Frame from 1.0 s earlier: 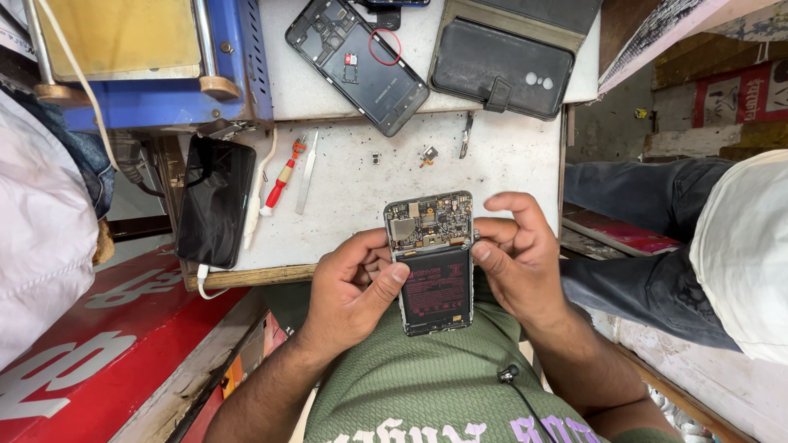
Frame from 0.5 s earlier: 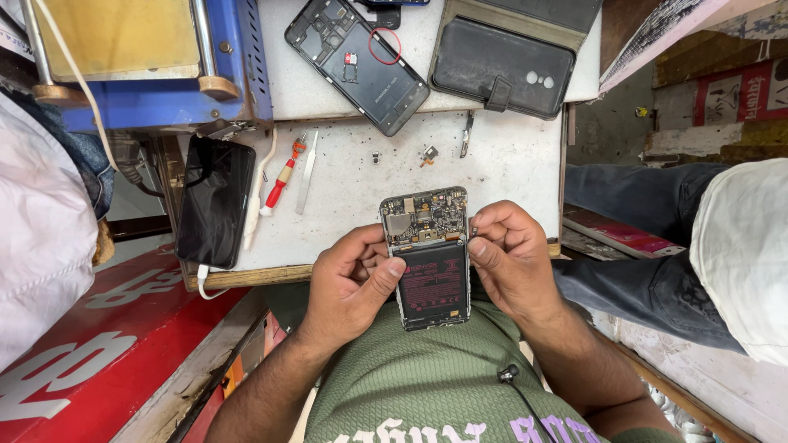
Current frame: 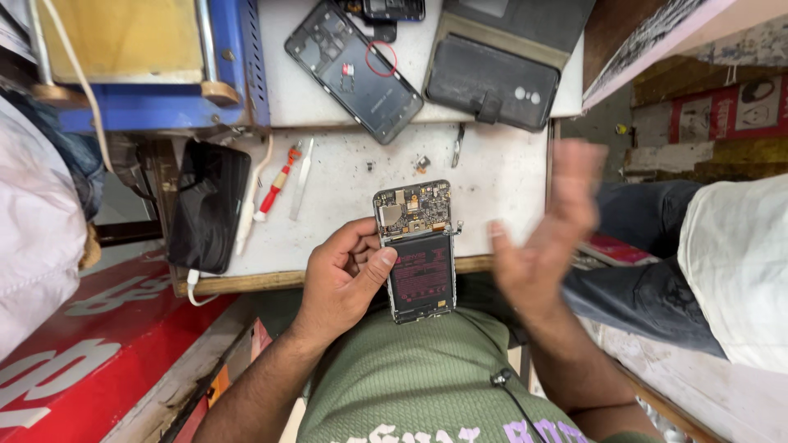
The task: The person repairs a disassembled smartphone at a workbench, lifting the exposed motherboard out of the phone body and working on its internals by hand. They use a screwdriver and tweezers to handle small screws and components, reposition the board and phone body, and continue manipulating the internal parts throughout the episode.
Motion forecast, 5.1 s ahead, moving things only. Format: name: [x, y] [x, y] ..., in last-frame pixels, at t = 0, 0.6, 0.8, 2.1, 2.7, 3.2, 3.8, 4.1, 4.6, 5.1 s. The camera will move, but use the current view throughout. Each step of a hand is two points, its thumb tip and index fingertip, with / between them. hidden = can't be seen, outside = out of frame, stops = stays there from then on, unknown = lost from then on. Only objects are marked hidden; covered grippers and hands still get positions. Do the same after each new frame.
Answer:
opened smartphone with exposed motherboard and battery: [416, 251] [425, 243] [427, 243] [419, 217] [420, 230] [422, 237] [416, 227] [418, 231] [416, 227] [388, 226]
left hand: [391, 256]/[394, 228] [400, 250]/[400, 220] [404, 252]/[404, 220] [399, 226]/[402, 209] [402, 225]/[404, 210] [399, 234]/[398, 220] [399, 224]/[398, 205] [402, 227]/[402, 203] [395, 220]/[397, 200] [391, 216]/[395, 197]
right hand: [497, 219]/[564, 181] [442, 243]/[431, 210] [448, 240]/[431, 226] [432, 224]/[419, 208] [438, 215]/[423, 204] [435, 238]/[428, 222] [428, 227]/[419, 208] [435, 225]/[421, 209] [433, 228]/[420, 211] [447, 221]/[442, 191]

